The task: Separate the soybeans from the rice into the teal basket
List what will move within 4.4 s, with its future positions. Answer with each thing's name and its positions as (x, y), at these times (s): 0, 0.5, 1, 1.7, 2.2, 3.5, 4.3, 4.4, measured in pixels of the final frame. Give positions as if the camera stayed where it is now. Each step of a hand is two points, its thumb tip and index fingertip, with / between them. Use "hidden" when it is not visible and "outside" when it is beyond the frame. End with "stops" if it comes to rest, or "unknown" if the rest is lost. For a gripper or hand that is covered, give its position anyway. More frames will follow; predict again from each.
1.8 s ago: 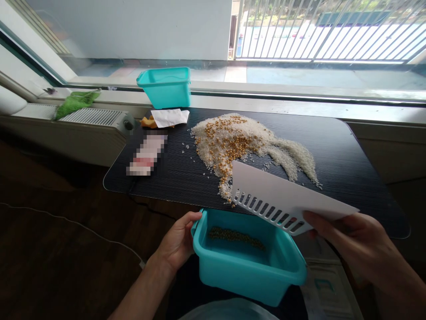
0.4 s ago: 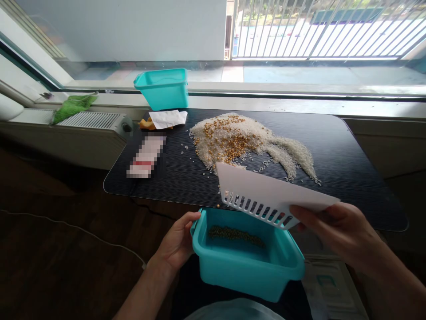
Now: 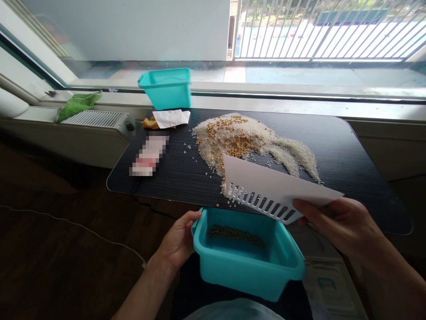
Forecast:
white slotted plastic divider: (273, 188) (269, 188) (270, 190) (260, 199) (264, 201) (297, 171) (280, 178) (281, 181)
left hand: (203, 213)/(205, 215) (201, 214)/(203, 215) (201, 213)/(202, 215) (199, 213)/(201, 215) (199, 213)/(201, 214) (210, 216)/(210, 217) (210, 214)/(214, 213) (210, 215)/(214, 215)
right hand: (292, 202)/(292, 204) (288, 203)/(287, 203) (290, 206)/(286, 205) (282, 213)/(281, 214) (282, 220)/(282, 229) (311, 189)/(308, 188) (299, 194)/(294, 196) (299, 197)/(293, 196)

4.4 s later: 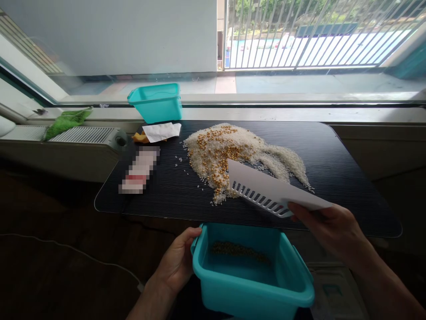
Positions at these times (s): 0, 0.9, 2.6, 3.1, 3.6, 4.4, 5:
white slotted plastic divider: (271, 190) (280, 199) (247, 184) (234, 186) (211, 203) (236, 195) (253, 190)
teal basket with soybeans: (251, 270) (252, 271) (230, 263) (218, 259) (208, 258) (216, 261) (220, 260)
left hand: (203, 229)/(207, 229) (203, 229)/(205, 233) (186, 226)/(188, 226) (176, 225)/(177, 227) (168, 224)/(165, 228) (173, 227)/(173, 230) (177, 226)/(178, 227)
right hand: (289, 206)/(284, 205) (299, 216)/(293, 210) (261, 197)/(268, 210) (250, 196)/(259, 209) (232, 208)/(228, 208) unknown

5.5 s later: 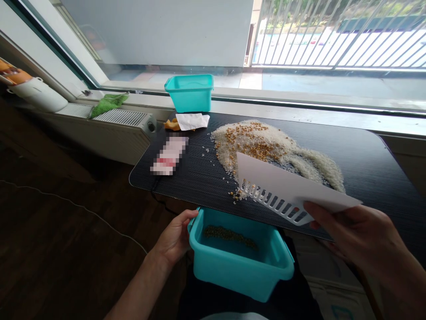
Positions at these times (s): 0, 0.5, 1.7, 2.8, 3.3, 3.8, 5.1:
white slotted plastic divider: (288, 189) (285, 189) (283, 198) (292, 202) (278, 199) hidden (297, 204)
teal basket with soybeans: (240, 253) (240, 253) (241, 252) (238, 250) (237, 249) (221, 242) (239, 257)
left hand: (200, 213)/(202, 213) (200, 213)/(202, 214) (200, 213)/(202, 214) (198, 213)/(198, 214) (197, 211)/(195, 214) (186, 209)/(184, 213) (197, 217)/(196, 219)
right hand: (304, 204)/(313, 223) (301, 205)/(310, 223) (303, 213)/(305, 223) (306, 226)/(305, 225) (294, 219)/(297, 226) unknown

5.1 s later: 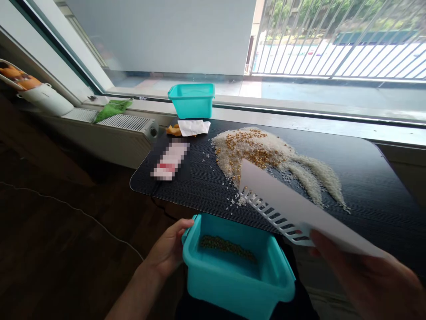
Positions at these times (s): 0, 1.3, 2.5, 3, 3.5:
white slotted plastic divider: (294, 211) (294, 199) (294, 207) (305, 217) (297, 214)
teal basket with soybeans: (238, 265) (262, 272) stops
left hand: (196, 223)/(195, 225) (214, 224)/(218, 227) stops
right hand: (307, 237)/(300, 230) (316, 219)/(305, 212) (314, 228)/(305, 221) (323, 238)/(313, 231) (316, 235)/(319, 242)

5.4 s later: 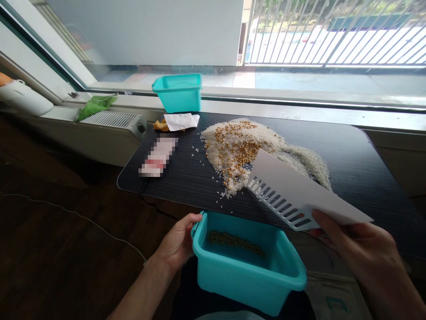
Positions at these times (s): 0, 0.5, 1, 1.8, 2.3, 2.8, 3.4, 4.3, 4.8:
white slotted plastic divider: hidden (298, 188) (292, 178) (298, 212) (250, 200) (296, 184) (265, 179) (253, 179) (222, 187)
teal basket with soybeans: (247, 260) (247, 261) (249, 261) (250, 262) (250, 262) (249, 261) (243, 258) (212, 241) (206, 238)
left hand: (203, 217)/(204, 218) (204, 216)/(203, 218) (205, 217)/(207, 218) (206, 218)/(209, 219) (205, 217)/(208, 218) (205, 216)/(207, 217) (199, 216)/(201, 218) (176, 210)/(177, 211) (172, 207)/(172, 209)

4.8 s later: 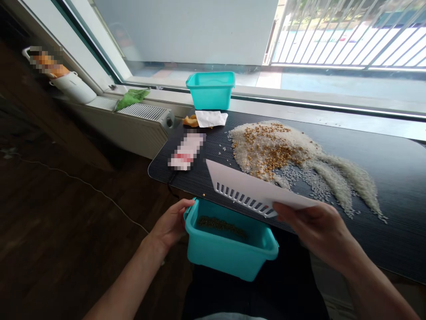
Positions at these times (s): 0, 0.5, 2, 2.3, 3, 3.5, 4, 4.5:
white slotted plastic divider: (253, 190) hidden (315, 214) (312, 208) (306, 197) (317, 208) (319, 209) (327, 215)
teal basket with soybeans: (230, 239) (237, 248) (258, 260) (260, 262) (271, 269) stops
left hand: (196, 203)/(197, 205) (198, 209)/(199, 210) (215, 214)/(218, 215) (217, 215)/(221, 215) (225, 217)/(229, 218) stops

